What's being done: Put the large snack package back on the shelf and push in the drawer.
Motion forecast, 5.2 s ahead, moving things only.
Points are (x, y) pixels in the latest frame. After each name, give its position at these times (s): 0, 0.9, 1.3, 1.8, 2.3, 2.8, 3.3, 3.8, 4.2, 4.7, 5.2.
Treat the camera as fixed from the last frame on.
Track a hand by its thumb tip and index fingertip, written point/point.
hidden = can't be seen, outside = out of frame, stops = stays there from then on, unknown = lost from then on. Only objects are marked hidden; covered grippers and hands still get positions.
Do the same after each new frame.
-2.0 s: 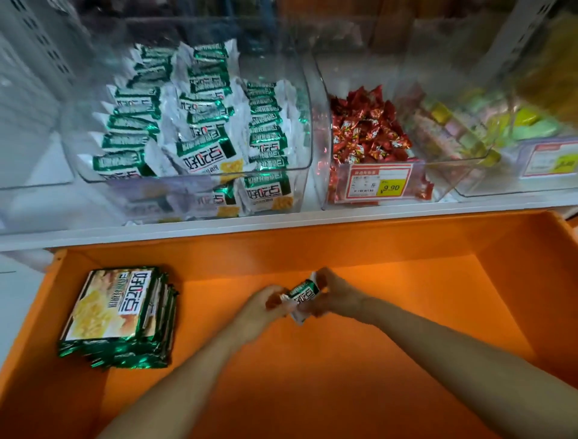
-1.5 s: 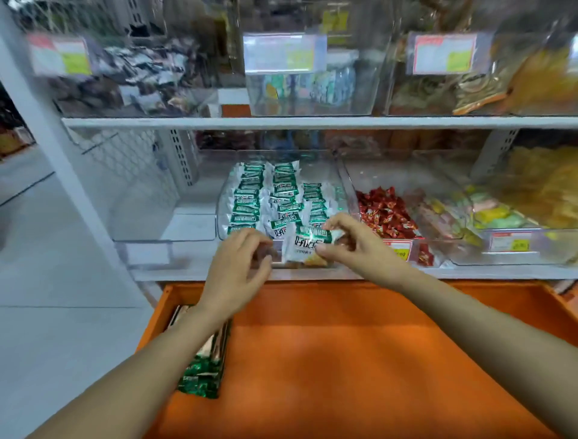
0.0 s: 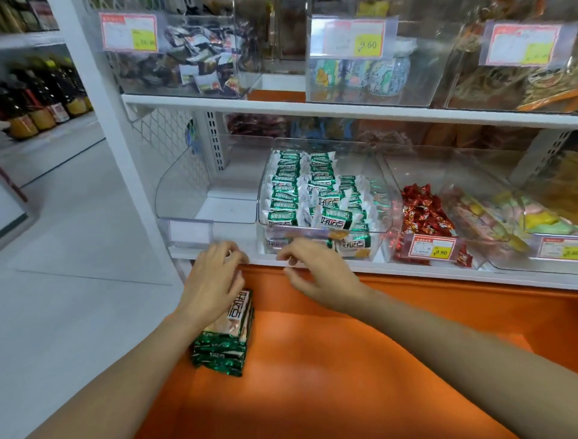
bunch of large green biscuit packages: (229, 321) (217, 324) (220, 330) (166, 215) (181, 189) (191, 211) (201, 252) (186, 223) (188, 194) (212, 187) (221, 188)
left hand: (240, 272)/(244, 261) (196, 333)/(187, 302) (210, 339)/(206, 295) (132, 213)/(130, 186) (163, 205)/(147, 174) (170, 214)/(162, 197) (150, 263)/(130, 249) (161, 225)/(150, 200) (167, 198)/(150, 176) (185, 230)/(187, 202) (187, 227)/(186, 198)
right hand: (285, 266)/(280, 257) (217, 336)/(242, 323) (233, 332)/(229, 286) (174, 214)/(179, 165) (192, 194)/(190, 146) (200, 186)/(202, 170) (259, 235)/(262, 228) (213, 183)/(203, 175) (203, 190)/(204, 148) (213, 177)/(218, 147) (217, 193)/(235, 156)

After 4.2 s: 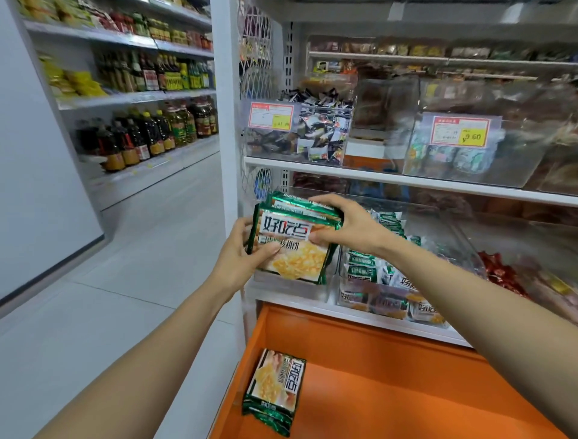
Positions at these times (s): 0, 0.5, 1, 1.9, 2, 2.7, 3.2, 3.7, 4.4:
bunch of large green biscuit packages: (293, 241) (293, 232) (294, 232) (299, 216) stops
bunch of large green biscuit packages: (275, 389) (275, 389) (275, 389) (275, 389) (275, 389) (278, 375) (300, 372) (295, 318) (286, 243)
left hand: (278, 242)/(263, 222) (275, 270)/(278, 245) (273, 267)/(274, 240) (258, 317)/(264, 305) (265, 347)/(268, 328) (265, 360)/(267, 335) (291, 364)/(277, 328) (291, 323)/(284, 292) (276, 277)/(266, 238)
right hand: (308, 239)/(309, 202) (297, 223)/(302, 197) (291, 237)/(309, 205) (277, 284)/(274, 289) (284, 331)/(283, 337) (273, 380)/(284, 384) (308, 384)/(309, 352) (305, 318)/(300, 275) (289, 243)/(291, 218)

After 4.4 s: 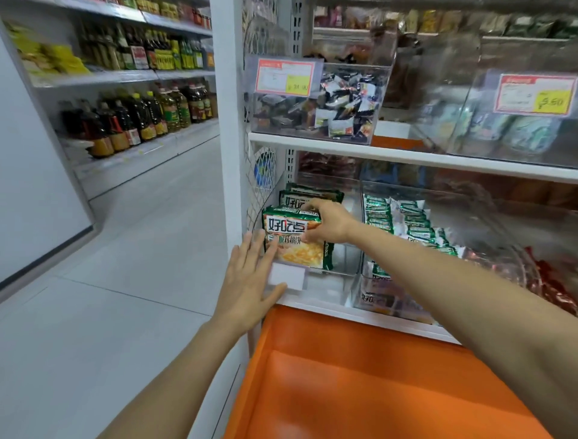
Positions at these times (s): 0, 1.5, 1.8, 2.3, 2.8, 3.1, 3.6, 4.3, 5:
orange drawer: (393, 385) (393, 385) (393, 385) (393, 385) outside outside (509, 430) (489, 417) (469, 388)
left hand: (288, 279)/(275, 233) (293, 276)/(280, 237) (293, 277)/(279, 237) outside/(356, 427) outside outside/(404, 436) (422, 394)/(359, 369) (425, 390)/(362, 360) (432, 359)/(389, 331)
right hand: (300, 238)/(301, 209) (301, 238)/(308, 209) (298, 238)/(307, 207) outside/(397, 382) outside outside (480, 395)/(536, 374) (576, 400)/outside (512, 369)/outside

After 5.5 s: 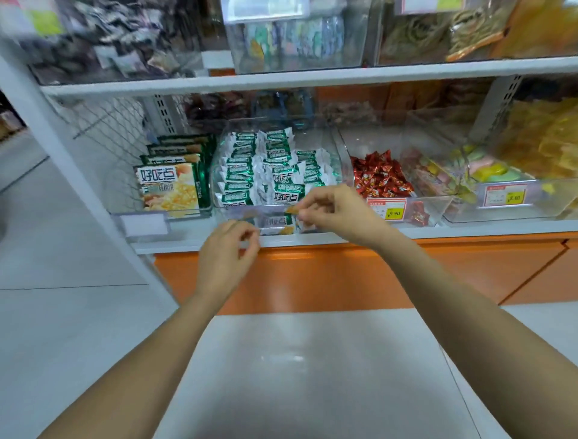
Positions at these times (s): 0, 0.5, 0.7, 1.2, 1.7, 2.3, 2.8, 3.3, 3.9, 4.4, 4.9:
small green and white snack packet: (286, 196) (270, 194) (275, 191) (274, 192) (274, 198) stops
left hand: (256, 232)/(258, 233) (262, 203)/(256, 170) (273, 206)/(273, 179) (262, 195)/(253, 162) (267, 182)/(265, 167) (263, 185)/(259, 161) (260, 182)/(252, 159) (237, 169)/(226, 148) (234, 169)/(225, 151) (231, 169)/(223, 149) (240, 172)/(237, 160)
right hand: (301, 214)/(296, 210) (274, 193)/(273, 188) (279, 183)/(277, 178) (276, 181)/(278, 171) (276, 176)/(280, 187) (276, 167)/(288, 170) (270, 156)/(280, 133) (264, 143)/(274, 133) (256, 141)/(273, 133) (235, 142)/(238, 137) (281, 134)/(285, 155)

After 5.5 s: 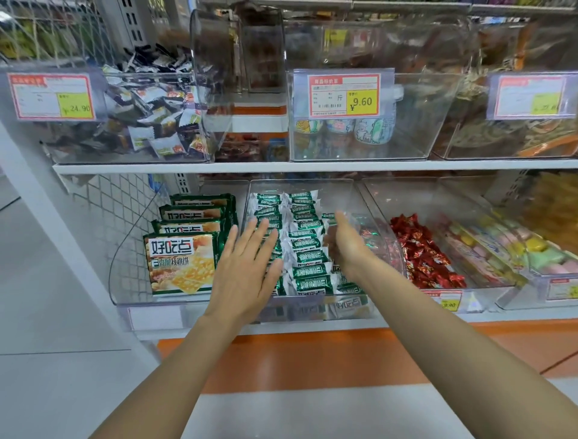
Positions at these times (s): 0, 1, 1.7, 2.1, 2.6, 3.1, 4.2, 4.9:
bunch of large green biscuit packages: (182, 263) (182, 263) (182, 263) (181, 261) (181, 254) (180, 255) (169, 262) (169, 262)
left hand: (280, 252)/(274, 230) (267, 246)/(258, 218) (247, 251)/(239, 222) (169, 310)/(160, 277) (154, 309)/(156, 281) (160, 307)/(160, 286) (162, 314)/(155, 283) (160, 313)/(158, 280)
right hand: (334, 210)/(319, 224) (301, 184)/(306, 189) (270, 222)/(271, 212) (175, 267)/(166, 217) (184, 270)/(173, 218) (162, 261)/(166, 207) (162, 255)/(175, 203) (199, 195)/(222, 198)

